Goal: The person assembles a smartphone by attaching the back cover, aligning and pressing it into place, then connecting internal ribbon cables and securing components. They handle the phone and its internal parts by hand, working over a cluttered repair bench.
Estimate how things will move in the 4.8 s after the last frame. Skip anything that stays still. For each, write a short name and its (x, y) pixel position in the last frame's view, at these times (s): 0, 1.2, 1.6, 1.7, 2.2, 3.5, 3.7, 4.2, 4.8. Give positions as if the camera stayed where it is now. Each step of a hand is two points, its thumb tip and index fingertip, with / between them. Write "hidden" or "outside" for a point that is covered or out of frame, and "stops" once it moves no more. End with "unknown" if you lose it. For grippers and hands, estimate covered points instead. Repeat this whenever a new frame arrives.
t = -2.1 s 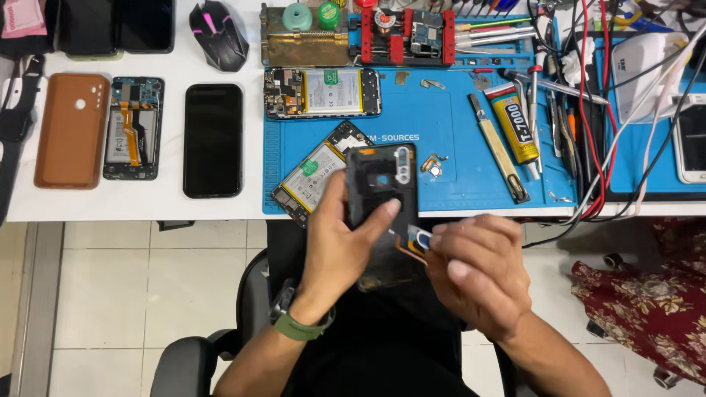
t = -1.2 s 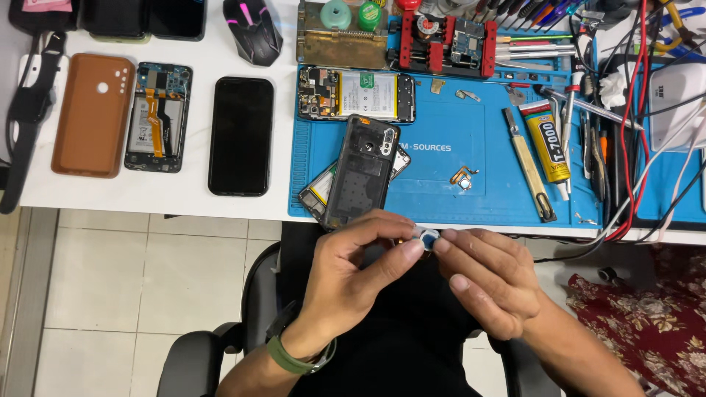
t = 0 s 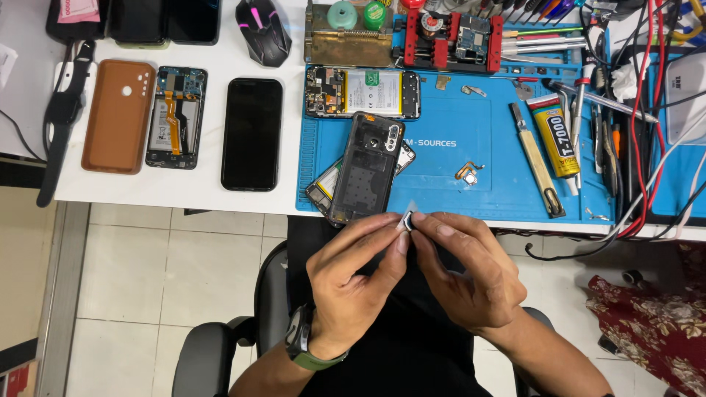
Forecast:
teal-blue phone back cover: (367, 170) (367, 170) (367, 170) (367, 170) (367, 170) (367, 170) (367, 171) (418, 208) (472, 271)
fingerprint sensor with orange ribbon cable: (407, 221) (416, 233) (398, 213) (356, 197) (348, 215) (329, 155) stops
small metal sensor ring: (408, 222) hidden hidden (388, 240) hidden (429, 225) (436, 224) (503, 232) (517, 267)
left hand: (405, 244)/(406, 230) (405, 249)/(410, 248) (381, 226)/(391, 227) (337, 210)/(349, 208) (338, 232)/(342, 221) (317, 161)/(312, 161) (375, 168)/(343, 145) (405, 196)/(386, 190) (451, 265)/(430, 248)
right hand: (418, 237)/(444, 237) (446, 248)/(478, 250) (498, 218)/(531, 224) (526, 211)/(559, 221) (397, 255)/(385, 248) (434, 238)/(438, 228) (441, 235)/(445, 223) (492, 237)/(499, 228) (481, 248)/(485, 245)

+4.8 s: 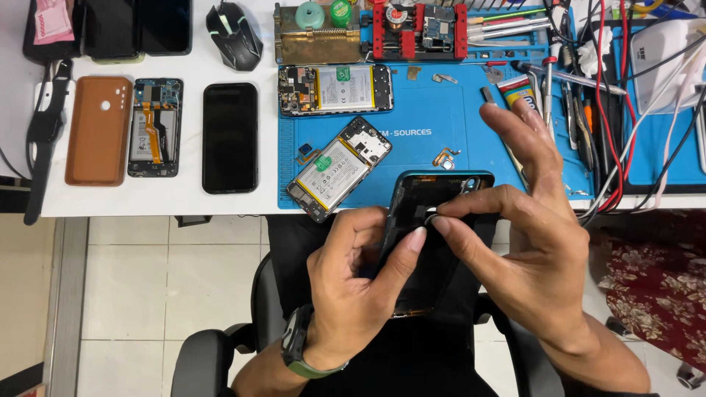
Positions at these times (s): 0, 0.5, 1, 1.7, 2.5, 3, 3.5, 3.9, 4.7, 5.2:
teal-blue phone back cover: (432, 245) (431, 247) (428, 259) (433, 229) (423, 266) (432, 261) (438, 270) (425, 277) (430, 267) (428, 268)
small metal sensor ring: (431, 217) (429, 220) (424, 233) (444, 208) hidden hidden hidden hidden hidden hidden
left hand: (417, 243)/(397, 229) (416, 248)/(396, 236) (410, 239)/(389, 229) (435, 250)/(430, 201) (363, 290)/(440, 239) (376, 276)/(421, 262) (417, 277)/(444, 242) (416, 264)/(427, 252) (424, 260)/(424, 241) (423, 258)/(403, 207)
right hand: (442, 222)/(446, 219) (440, 224)/(459, 208) (432, 241)/(496, 185) (452, 227)/(455, 197) (522, 288)/(497, 263) (516, 253)/(493, 212) (473, 244)/(478, 212) (455, 235)/(453, 211) (458, 239)/(461, 213) (448, 242)/(455, 210)

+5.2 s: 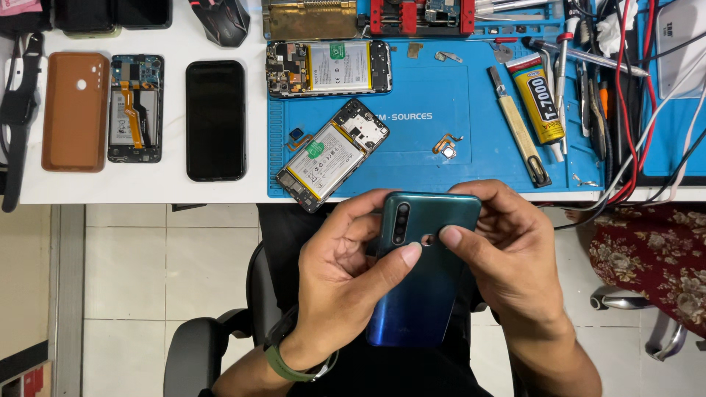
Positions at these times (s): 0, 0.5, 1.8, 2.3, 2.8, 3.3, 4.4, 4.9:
teal-blue phone back cover: (422, 270) (425, 255) (489, 216) (490, 244) (450, 248) (456, 271) (463, 265) (452, 241)
small metal sensor ring: hidden hidden hidden hidden (495, 203) (502, 215) (466, 234) hidden
left hand: (417, 258)/(397, 201) (424, 242)/(410, 208) (513, 204)/(510, 135) (498, 211)/(495, 131) (464, 190)/(489, 135) (437, 195)/(529, 185) (423, 261)/(494, 177) (461, 308)/(441, 152)
right hand: (446, 239)/(454, 203) (453, 231)/(454, 216) (527, 188)/(530, 153) (525, 212)/(537, 176) (512, 207)/(547, 193) (522, 266)/(517, 249) (454, 333)/(462, 253) (439, 333)/(457, 244)

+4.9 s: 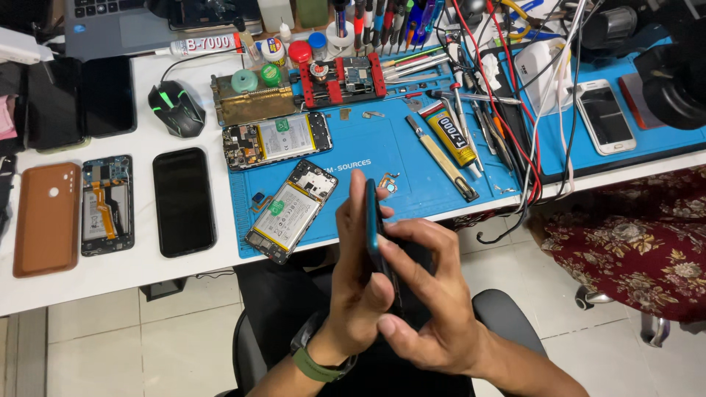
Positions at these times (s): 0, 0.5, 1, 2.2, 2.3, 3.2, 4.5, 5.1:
teal-blue phone back cover: (377, 248) (408, 260) (409, 275) (410, 276) (411, 275) (417, 290) (426, 299) (421, 300)
left hand: (380, 289)/(358, 186) (385, 246)/(368, 188) (390, 263)/(371, 218) (393, 258)/(368, 215) (396, 260)/(375, 221) (392, 265)/(378, 229) (407, 284)/(420, 275) (400, 276)/(408, 261)
right hand: (387, 327)/(385, 252) (443, 268)/(413, 239) (433, 249)/(420, 242) (429, 251)/(420, 244) (431, 254)/(422, 252) (428, 260)/(422, 266) (447, 261)/(430, 258) (432, 260)/(422, 264)

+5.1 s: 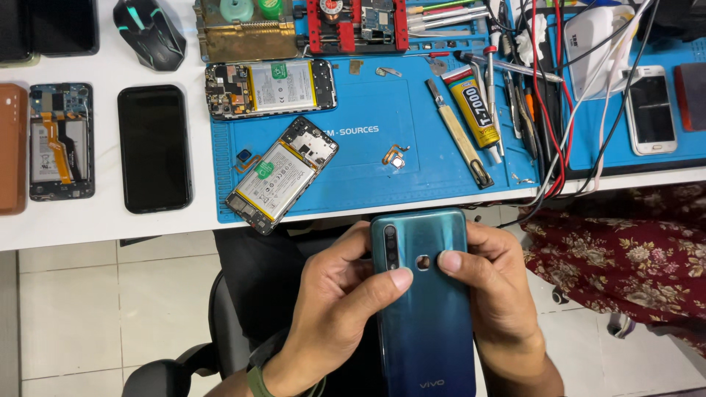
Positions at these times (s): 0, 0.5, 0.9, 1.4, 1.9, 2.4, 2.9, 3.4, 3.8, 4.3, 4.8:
teal-blue phone back cover: (426, 307) (426, 301) (425, 282) (421, 295) (426, 297) (427, 294) (425, 294) (472, 256) (459, 241) (432, 273) (410, 267)
small metal sensor ring: hidden hidden hidden hidden hidden hidden hidden (434, 270) (407, 271) (391, 279) (371, 268)
left hand: (407, 279)/(417, 261) (412, 281)/(419, 264) (412, 278)/(409, 284) (411, 280)/(405, 266) (410, 271)/(415, 264) (411, 272)/(411, 267) (408, 273)/(417, 263) (344, 275)/(369, 199) (394, 304)/(372, 230) (376, 289)/(369, 220) (362, 276)/(345, 201)
right hand: (444, 262)/(429, 262) (447, 262)/(429, 253) (448, 258)/(433, 242) (442, 260)/(427, 257) (444, 257)/(429, 255) (444, 254)/(429, 249) (447, 264)/(432, 251) (456, 287)/(455, 283) (439, 287)/(426, 283) (443, 313)/(469, 227) (420, 325)/(454, 223)

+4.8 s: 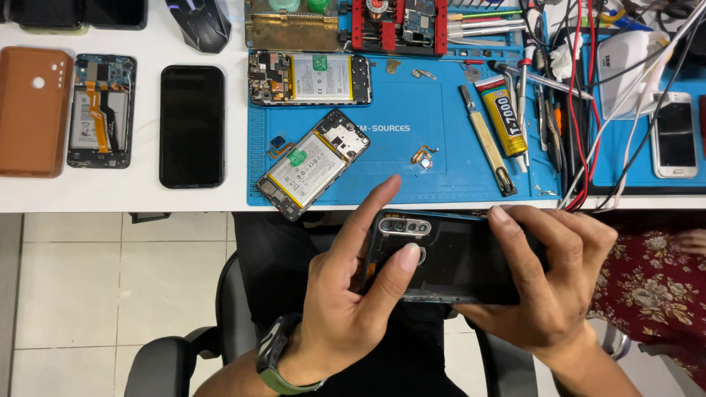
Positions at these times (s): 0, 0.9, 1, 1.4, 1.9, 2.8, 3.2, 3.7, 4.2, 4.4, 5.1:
teal-blue phone back cover: (455, 258) (273, 223) (246, 217) (145, 228) (181, 232) (217, 264) (235, 273) (348, 289) (353, 302) (358, 290) (281, 284)
fingerprint sensor with orange ribbon cable: (278, 143) (278, 143) (278, 143) (278, 143) (278, 143) (278, 142) (283, 118) (373, 188) (468, 161) (475, 154) (486, 158)
small metal sensor ring: (418, 255) hidden hidden hidden hidden (177, 252) (214, 245) (341, 245) (357, 261) (361, 254) hidden
left hand: (411, 261)/(396, 190) (230, 226)/(196, 199) (197, 224)/(170, 200) (81, 247)/(72, 231) (116, 250)/(110, 226) (198, 259)/(179, 242) (229, 255)/(211, 236) (344, 273)/(338, 211) (350, 259)/(360, 246) (349, 256)/(356, 219) (302, 250)/(365, 224)
right hand: (457, 315)/(498, 220) (390, 260)/(412, 185) (375, 209)/(375, 178) (314, 180)/(309, 155) (285, 149)/(266, 137) (278, 138)/(264, 132) (302, 131)/(279, 112) (396, 192)/(414, 161) (487, 177)/(535, 152) (494, 161)/(529, 154) (503, 169)/(524, 161)

